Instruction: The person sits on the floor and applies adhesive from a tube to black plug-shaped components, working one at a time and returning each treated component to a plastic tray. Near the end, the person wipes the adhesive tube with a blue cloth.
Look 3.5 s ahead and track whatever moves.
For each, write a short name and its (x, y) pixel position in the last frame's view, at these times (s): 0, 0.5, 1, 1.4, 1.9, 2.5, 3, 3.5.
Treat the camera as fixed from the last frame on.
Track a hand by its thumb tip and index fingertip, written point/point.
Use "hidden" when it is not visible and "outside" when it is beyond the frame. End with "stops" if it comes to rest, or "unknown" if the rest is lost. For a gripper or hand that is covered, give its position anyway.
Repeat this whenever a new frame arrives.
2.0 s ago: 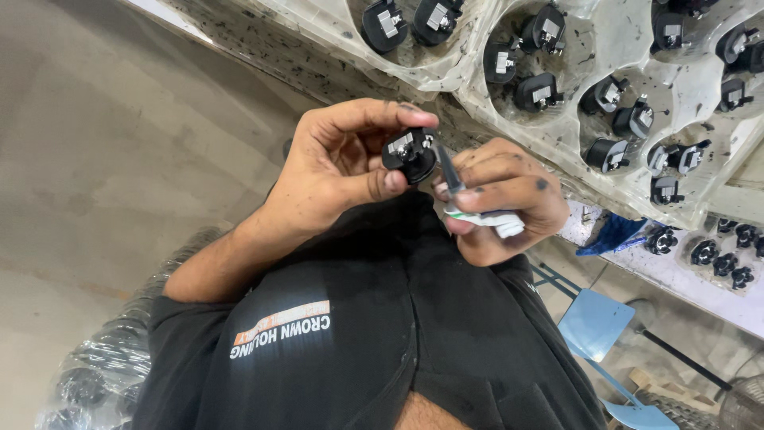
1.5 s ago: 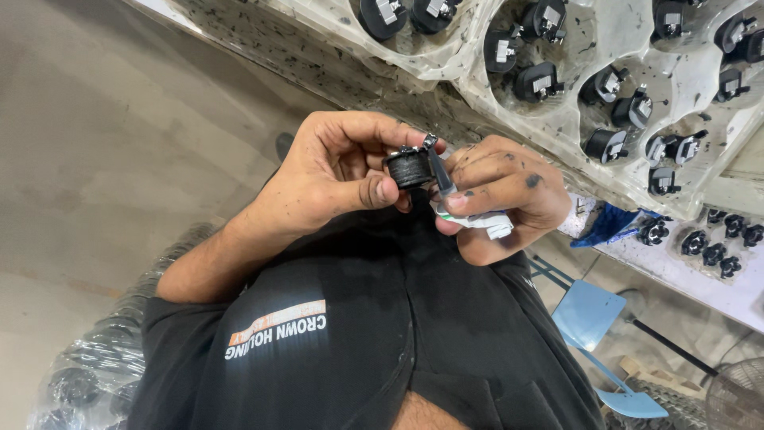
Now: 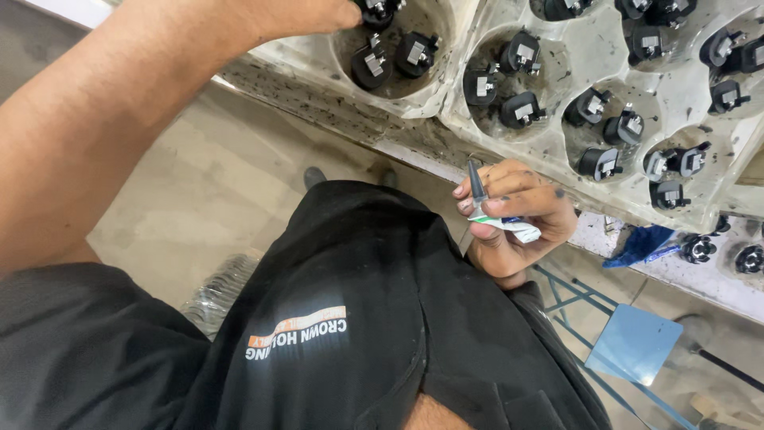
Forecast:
squeezed white adhesive tube with nozzle: (497, 220) (496, 217) (499, 221) (463, 227) (468, 233) (470, 244) (493, 236) (476, 232)
black plug-shaped component: hidden hidden hidden (402, 146) (409, 164) (414, 164) (412, 180) (411, 189)
right hand: (474, 213)/(500, 205) (472, 218)/(495, 206) (469, 204)/(494, 200) (449, 226)/(451, 211) (460, 229)/(450, 218) (461, 251)/(451, 236) (472, 230)/(483, 214) (463, 234)/(458, 220)

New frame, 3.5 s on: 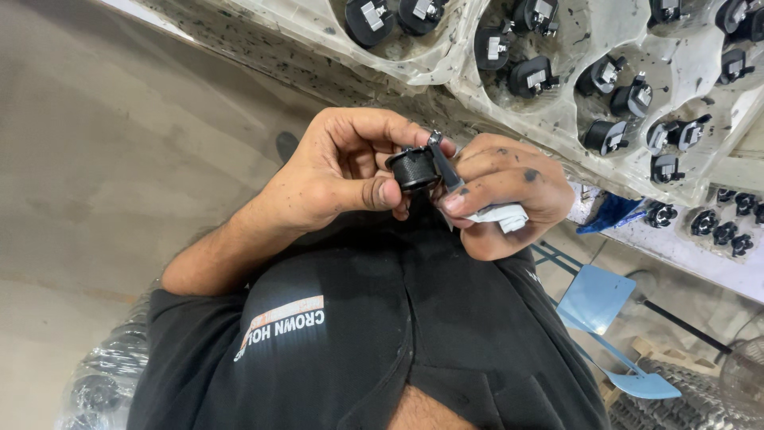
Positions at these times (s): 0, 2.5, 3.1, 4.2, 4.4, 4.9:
squeezed white adhesive tube with nozzle: (480, 211) (521, 189) (473, 205) (467, 216) (486, 208) (491, 200)
black plug-shaped component: hidden (464, 3) (414, 124) (415, 133) (407, 152) (399, 162)
left hand: (393, 193)/(416, 150) (500, 16)/outside (401, 130)/(417, 83) (413, 163)/(425, 102) (395, 181)/(411, 117) (377, 189)/(402, 142)
right hand: (464, 212)/(463, 200) (506, 181)/(520, 162) (456, 209)/(456, 194) (454, 223)/(446, 215) (462, 208)/(461, 195) (463, 198)/(461, 195)

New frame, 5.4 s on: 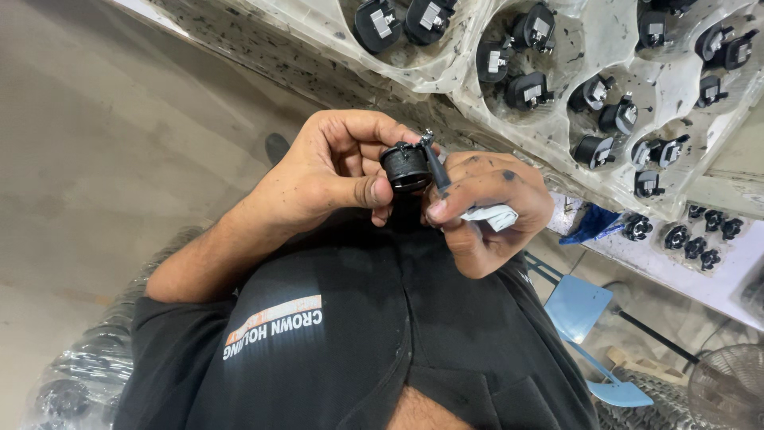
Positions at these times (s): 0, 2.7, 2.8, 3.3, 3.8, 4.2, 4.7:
squeezed white adhesive tube with nozzle: (474, 213) (507, 214) (505, 216) (478, 228) (482, 225) (479, 237) (475, 241)
black plug-shaped component: hidden hidden (432, 105) (421, 144) (426, 153) stops
right hand: (444, 212)/(445, 206) (501, 216)/(487, 190) (495, 218)/(477, 198) (470, 230)/(448, 221) (470, 239)/(452, 229) (468, 240)/(450, 236) (460, 241)/(446, 239)

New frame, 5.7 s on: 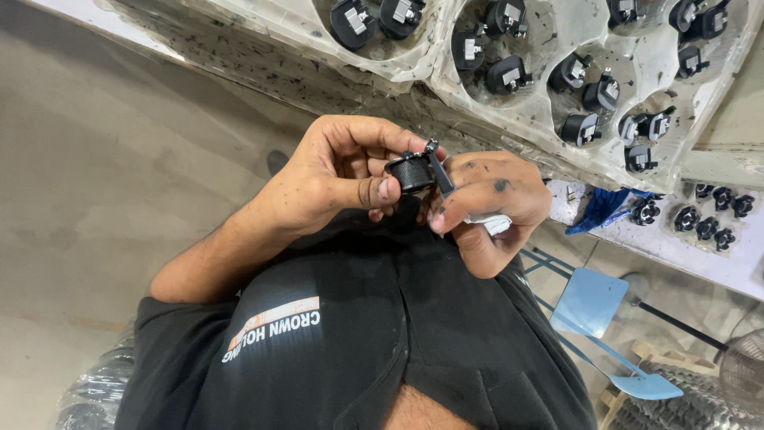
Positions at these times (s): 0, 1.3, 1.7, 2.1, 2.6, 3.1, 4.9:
squeezed white adhesive tube with nozzle: (475, 217) (520, 208) (522, 177) (513, 164) (498, 207) (454, 235) outside
right hand: (462, 218)/(447, 218) (507, 209)/(490, 196) (512, 176)/(507, 156) (503, 163)/(502, 137) (494, 210)/(524, 203) (438, 242)/(469, 239) unknown

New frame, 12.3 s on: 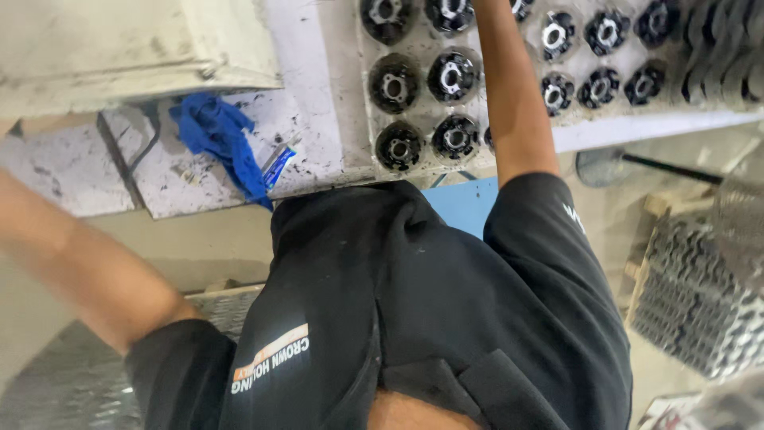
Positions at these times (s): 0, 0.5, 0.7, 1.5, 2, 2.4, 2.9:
blue adhesive tube: (278, 167) (278, 167) (278, 167) (278, 167) (278, 167) (278, 167) (291, 152)

